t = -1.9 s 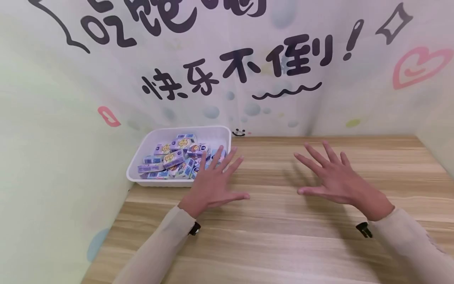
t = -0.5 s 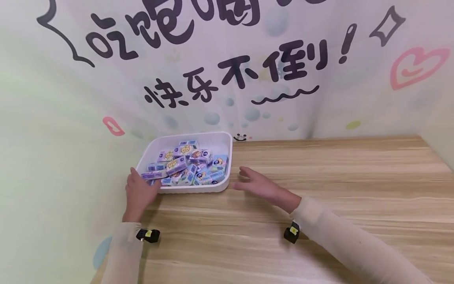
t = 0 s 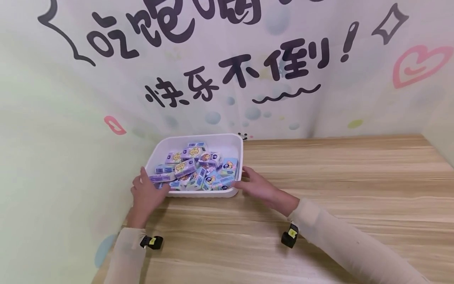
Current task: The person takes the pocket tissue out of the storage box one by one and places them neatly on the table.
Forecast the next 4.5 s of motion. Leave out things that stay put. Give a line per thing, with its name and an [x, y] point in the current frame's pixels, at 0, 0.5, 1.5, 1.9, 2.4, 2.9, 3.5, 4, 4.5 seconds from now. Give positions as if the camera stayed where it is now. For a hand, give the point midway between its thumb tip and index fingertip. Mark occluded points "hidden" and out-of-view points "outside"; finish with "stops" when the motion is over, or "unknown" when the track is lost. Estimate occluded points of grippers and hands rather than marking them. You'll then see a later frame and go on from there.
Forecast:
white plastic storage box: [194, 165] [210, 174] [247, 182] [264, 188] [280, 198] [283, 201] stops
purple tissue pack with orange cartoon: [210, 159] [225, 166] [260, 174] [276, 179] [290, 187] [293, 190] [294, 190] [294, 190] [299, 192]
purple tissue pack with yellow cartoon: [184, 169] [199, 174] [233, 184] [248, 189] [261, 200] [264, 203] stops
purple tissue pack with pale cartoon: [162, 178] [175, 183] [208, 193] [225, 200] [234, 214] stops
left hand: [153, 178] [168, 182] [199, 182] [213, 182] [218, 184] stops
right hand: [234, 174] [254, 173] [297, 183] [317, 188] [335, 198] [340, 195] [316, 172] [301, 186] [302, 191]

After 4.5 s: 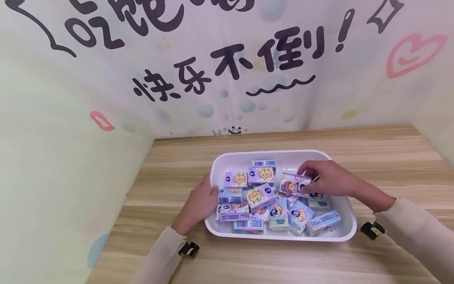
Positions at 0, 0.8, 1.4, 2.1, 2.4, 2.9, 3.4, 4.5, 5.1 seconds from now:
purple tissue pack with orange cartoon: [294, 185] [303, 181] [309, 174] [311, 167] [310, 166] [314, 159] [329, 145] stops
right hand: [298, 184] [303, 170] [308, 163] [310, 160] [311, 164] [316, 154] [329, 143] [331, 146] [335, 146]

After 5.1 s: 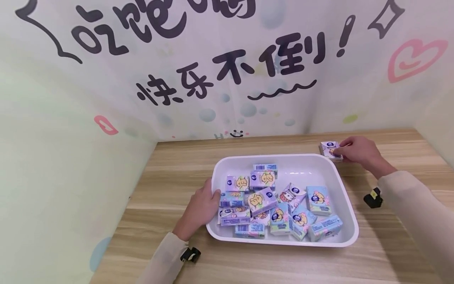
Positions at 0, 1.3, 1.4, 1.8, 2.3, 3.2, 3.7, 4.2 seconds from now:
purple tissue pack with white cat cartoon: [292, 196] [292, 196] [292, 196] [292, 196] [288, 194] [295, 187] [305, 179] [319, 167]
right hand: [338, 150] [302, 178] [298, 182] [290, 193] [287, 195] [295, 183] [301, 171] [319, 155]

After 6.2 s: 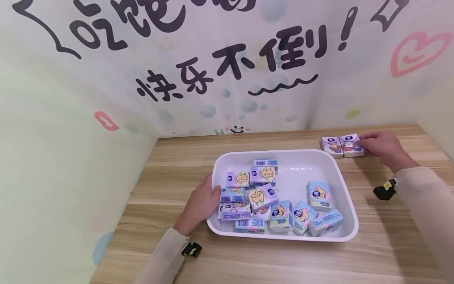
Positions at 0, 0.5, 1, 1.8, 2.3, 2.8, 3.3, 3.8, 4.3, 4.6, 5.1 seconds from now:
purple tissue pack with yellow cartoon: [263, 197] [263, 197] [263, 197] [263, 197] [263, 197] [263, 197] [261, 197] [261, 198] [261, 199] [267, 195] [283, 188]
right hand: [358, 141] [358, 143] [358, 143] [341, 138] [297, 156] [274, 186] [268, 201] [268, 197] [268, 195] [270, 192] [282, 183]

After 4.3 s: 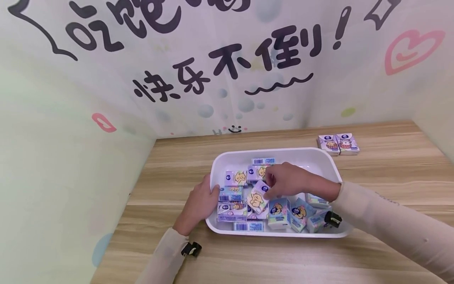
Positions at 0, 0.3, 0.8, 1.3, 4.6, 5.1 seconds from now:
purple tissue pack with yellow cartoon: [259, 197] [265, 193] [281, 186] [296, 179] hidden [365, 142]
right hand: [266, 193] [268, 190] [280, 181] [295, 169] unknown

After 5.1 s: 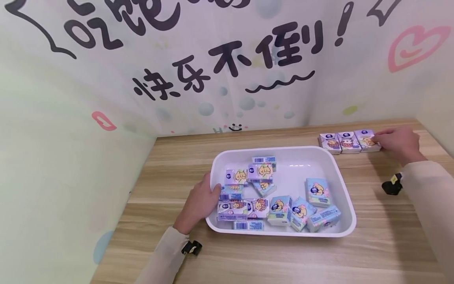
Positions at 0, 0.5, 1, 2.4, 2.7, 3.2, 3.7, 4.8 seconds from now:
purple tissue pack with pale cartoon: [232, 209] [232, 209] [232, 209] [232, 209] [232, 209] [232, 209] [232, 210] [251, 204]
right hand: [374, 139] [382, 137] [366, 131] [260, 183] [247, 197] [236, 210] [236, 215] [250, 202]

